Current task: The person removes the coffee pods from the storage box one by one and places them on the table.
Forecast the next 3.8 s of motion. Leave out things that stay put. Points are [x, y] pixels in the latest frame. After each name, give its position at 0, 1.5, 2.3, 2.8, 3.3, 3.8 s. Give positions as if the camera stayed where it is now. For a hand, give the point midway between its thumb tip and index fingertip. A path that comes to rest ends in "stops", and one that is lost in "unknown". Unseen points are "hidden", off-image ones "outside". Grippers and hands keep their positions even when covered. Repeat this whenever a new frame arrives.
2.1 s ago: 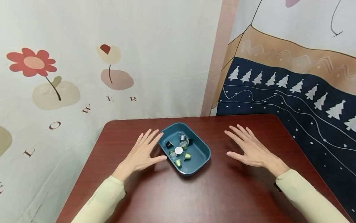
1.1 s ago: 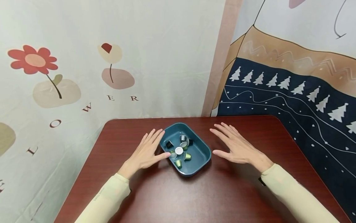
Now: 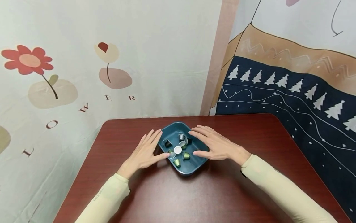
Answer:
right hand: [187, 144] [180, 155] [180, 159] [179, 161] stops

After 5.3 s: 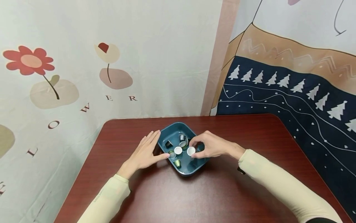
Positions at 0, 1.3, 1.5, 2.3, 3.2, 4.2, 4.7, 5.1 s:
green coffee pod with silver lid: [191, 151] [216, 139] [218, 138] [221, 139] stops
right hand: [186, 154] [210, 140] [212, 140] [215, 141] [215, 144] [215, 142] [215, 141] [215, 139]

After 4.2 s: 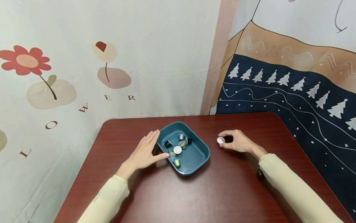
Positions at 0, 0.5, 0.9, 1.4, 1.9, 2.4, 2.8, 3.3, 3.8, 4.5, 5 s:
right hand: [215, 141] [214, 140] [215, 138] [214, 135] [210, 133] [199, 137] [191, 139] [181, 143] [175, 148] [173, 151] [171, 152]

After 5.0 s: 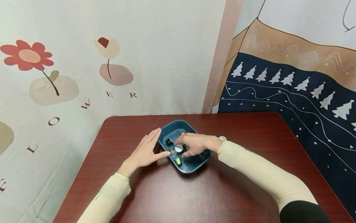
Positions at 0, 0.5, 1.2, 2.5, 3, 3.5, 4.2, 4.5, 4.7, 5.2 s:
green coffee pod with silver lid: [179, 148] [179, 148] [180, 148] [183, 144] [186, 143] [191, 142] [201, 141] [206, 140] [209, 140] [217, 140]
right hand: [172, 151] [172, 151] [173, 151] [176, 147] [180, 145] [185, 144] [195, 144] [200, 143] [203, 143] [211, 142]

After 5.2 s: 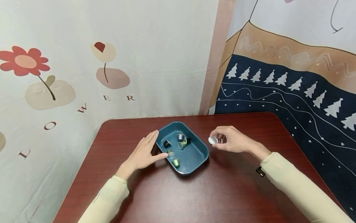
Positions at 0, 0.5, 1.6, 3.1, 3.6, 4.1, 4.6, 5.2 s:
green coffee pod with silver lid: [213, 140] [220, 138] [231, 136] [229, 140] stops
right hand: [207, 143] [214, 142] [226, 138] [225, 142] [224, 142] [224, 142] [224, 141] [224, 138]

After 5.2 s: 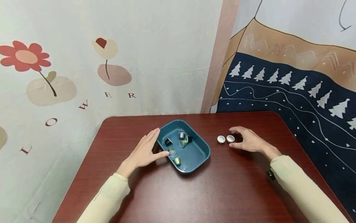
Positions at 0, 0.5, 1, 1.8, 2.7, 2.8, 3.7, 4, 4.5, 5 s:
right hand: [225, 138] [226, 134] [223, 129] unknown

